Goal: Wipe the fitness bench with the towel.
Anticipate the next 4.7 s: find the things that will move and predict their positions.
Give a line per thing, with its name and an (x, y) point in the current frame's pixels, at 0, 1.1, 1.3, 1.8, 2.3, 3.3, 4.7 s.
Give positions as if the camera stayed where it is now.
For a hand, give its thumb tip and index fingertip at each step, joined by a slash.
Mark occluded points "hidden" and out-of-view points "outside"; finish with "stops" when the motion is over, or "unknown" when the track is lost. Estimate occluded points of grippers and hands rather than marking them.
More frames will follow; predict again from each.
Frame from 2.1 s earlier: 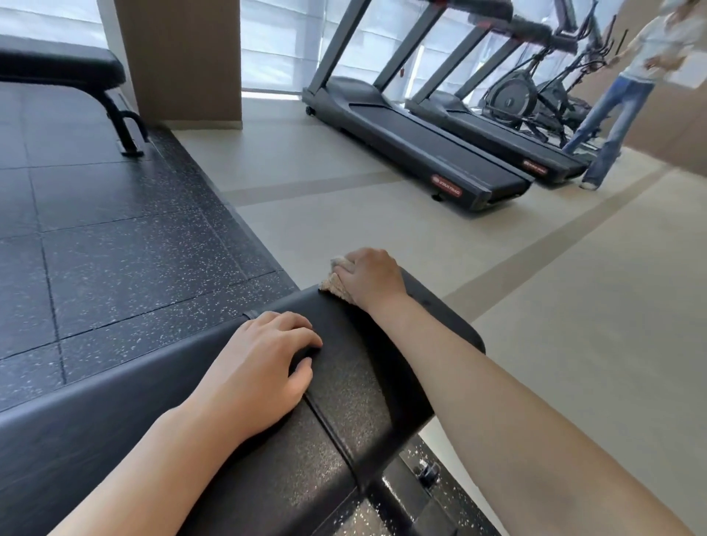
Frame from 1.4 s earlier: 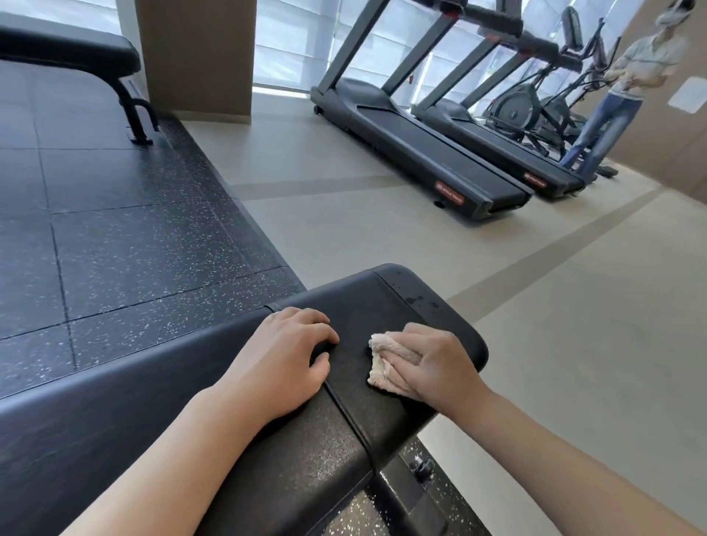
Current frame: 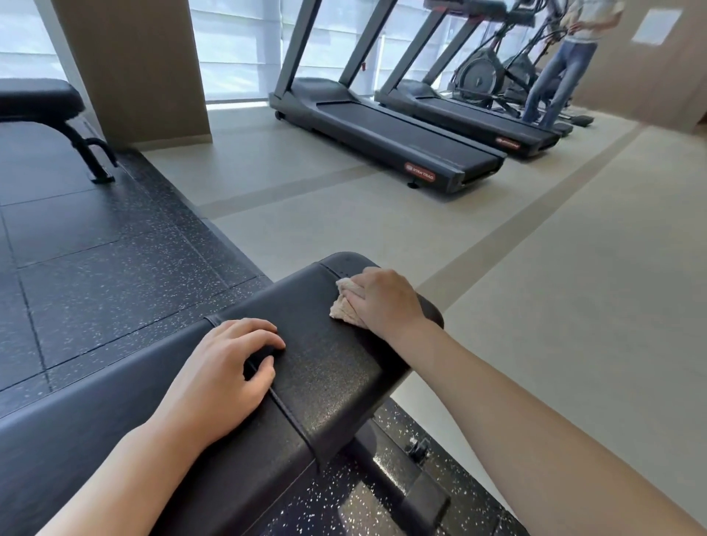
small off-white towel: (346, 303) (312, 329) (356, 383) (415, 326) (326, 260) (341, 259) (304, 281)
left hand: (270, 363)/(285, 353) (265, 369)/(280, 358) (288, 359)/(304, 352) (333, 341)/(346, 334) (316, 315)/(325, 308) (321, 317)/(330, 312) (283, 313)/(295, 307)
right hand: (343, 284)/(355, 299) (311, 319)/(314, 324) (350, 375)/(343, 370) (410, 314)/(404, 309) (322, 247)/(336, 257) (340, 247)/(354, 260) (304, 262)/(318, 272)

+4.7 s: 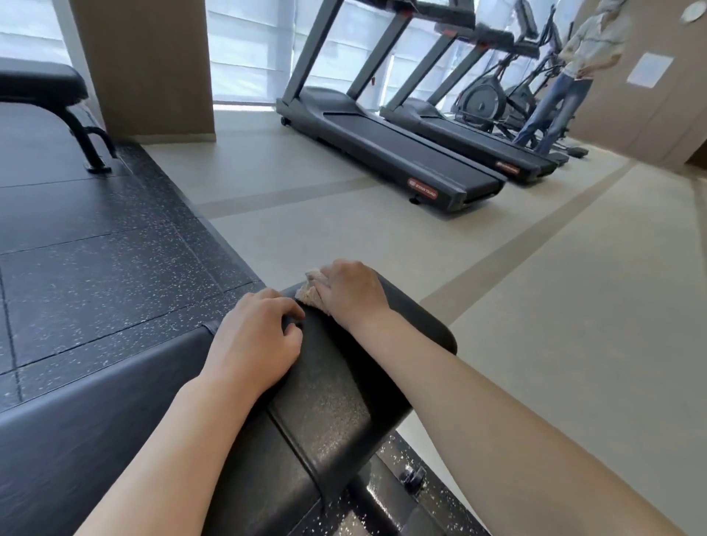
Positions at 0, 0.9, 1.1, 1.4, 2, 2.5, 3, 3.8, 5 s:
small off-white towel: (312, 293) (263, 349) (190, 349) outside (277, 406) (388, 332) (345, 282) (430, 382) hidden
left hand: (290, 326)/(303, 321) (11, 496)/(70, 450) outside/(14, 485) outside (136, 477)/(169, 439) (282, 402)/(301, 379) (274, 398)/(289, 378) (270, 403)/(286, 382) unknown
right hand: (314, 273)/(327, 284) (253, 328)/(265, 339) (172, 327)/(197, 341) outside (266, 400)/(258, 385) (380, 321)/(379, 320) (344, 264)/(358, 282) (424, 370)/(419, 357) unknown

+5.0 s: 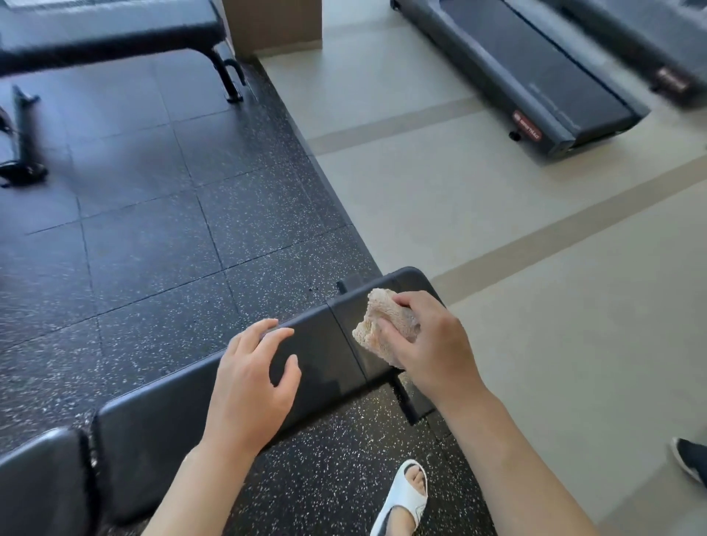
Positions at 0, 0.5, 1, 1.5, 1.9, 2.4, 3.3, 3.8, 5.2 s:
small off-white towel: (383, 326) (285, 276) hidden hidden hidden hidden hidden hidden hidden
left hand: (291, 363)/(290, 336) (78, 370)/(87, 302) unknown
right hand: (379, 321)/(390, 301) (266, 266)/(301, 214) unknown

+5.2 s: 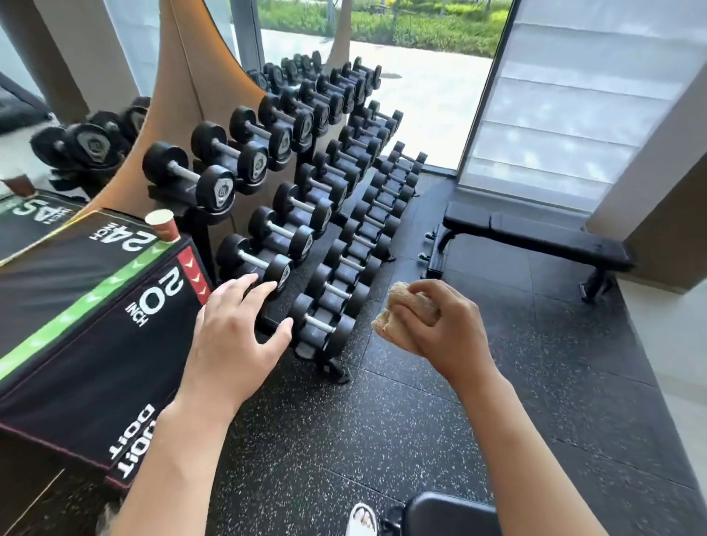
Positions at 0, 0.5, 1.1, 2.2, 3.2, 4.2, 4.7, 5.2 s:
small off-white towel: (403, 315) (421, 238) (429, 180) (528, 163) (586, 144) (576, 124) (562, 113) (542, 101)
left hand: (286, 321)/(272, 286) (331, 232)/(320, 209) (359, 167)/(356, 149) (474, 148)/(470, 140) (538, 129)/(536, 126) (536, 113)/(530, 112) (527, 100)/(518, 98) (511, 91)/(503, 89)
right hand: (396, 309)/(406, 295) (416, 233)/(425, 223) (428, 176)/(438, 169) (527, 158)/(536, 153) (586, 140)/(595, 135) (575, 121)/(581, 118) (561, 111)/(566, 107) (539, 100)/(544, 96)

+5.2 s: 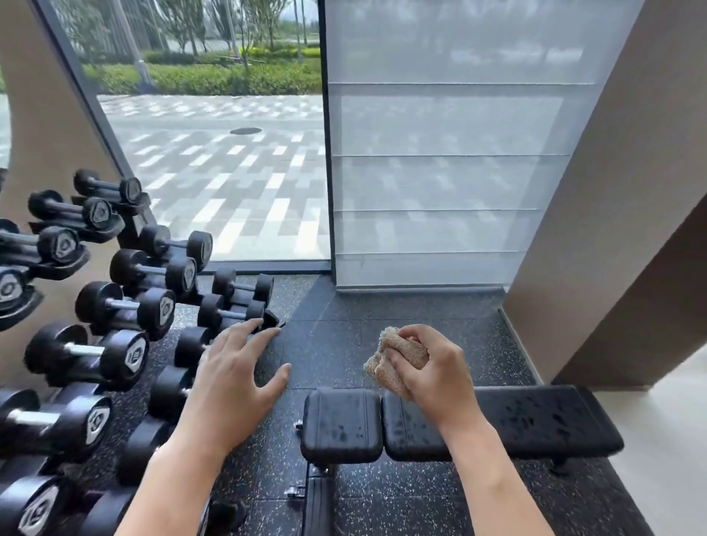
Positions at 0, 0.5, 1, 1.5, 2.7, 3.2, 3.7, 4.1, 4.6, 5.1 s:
small off-white towel: (394, 358) (326, 334) (322, 354) (326, 389) (305, 425) (310, 423) (313, 419) (319, 429) (320, 417) (320, 421)
left hand: (287, 367)/(277, 331) (256, 327)/(258, 309) (271, 354)/(270, 341) (294, 396)/(293, 384) (298, 423)/(299, 410) (298, 419)/(299, 408) (298, 415)/(301, 406) (305, 419)/(309, 410) stops
right hand: (387, 354)/(397, 338) (322, 328)/(329, 317) (322, 354)/(324, 342) (326, 389)/(328, 378) (300, 424)/(306, 423) (308, 421)/(309, 418) (310, 418)/(314, 410) (317, 424)/(321, 421) (318, 415)/(320, 411) (319, 417)/(324, 411)

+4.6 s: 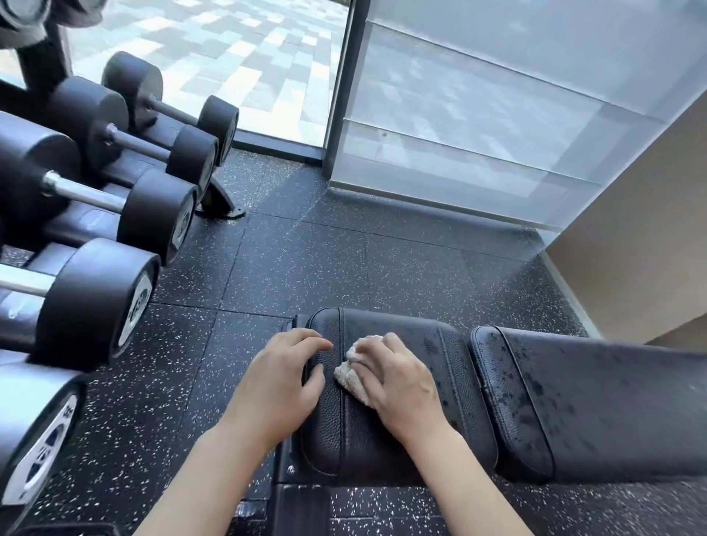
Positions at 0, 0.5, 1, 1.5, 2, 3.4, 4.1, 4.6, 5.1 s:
small off-white towel: (357, 369) (369, 381) (359, 380) (360, 381) (357, 384) (357, 357) (388, 444) (420, 406) (399, 343)
left hand: (320, 367)/(329, 347) (322, 368)/(333, 350) (322, 368)/(333, 350) (325, 369)/(335, 347) (329, 378)/(335, 354) (333, 376)/(339, 356) (350, 385)/(349, 361) (397, 390)/(393, 374) (391, 386)/(392, 372)
right hand: (354, 364)/(357, 354) (365, 369)/(380, 354) (356, 368)/(364, 364) (360, 369)/(367, 366) (359, 374)/(370, 375) (361, 345)/(376, 350) (383, 434)/(402, 434) (416, 398)/(430, 391) (400, 334)/(416, 338)

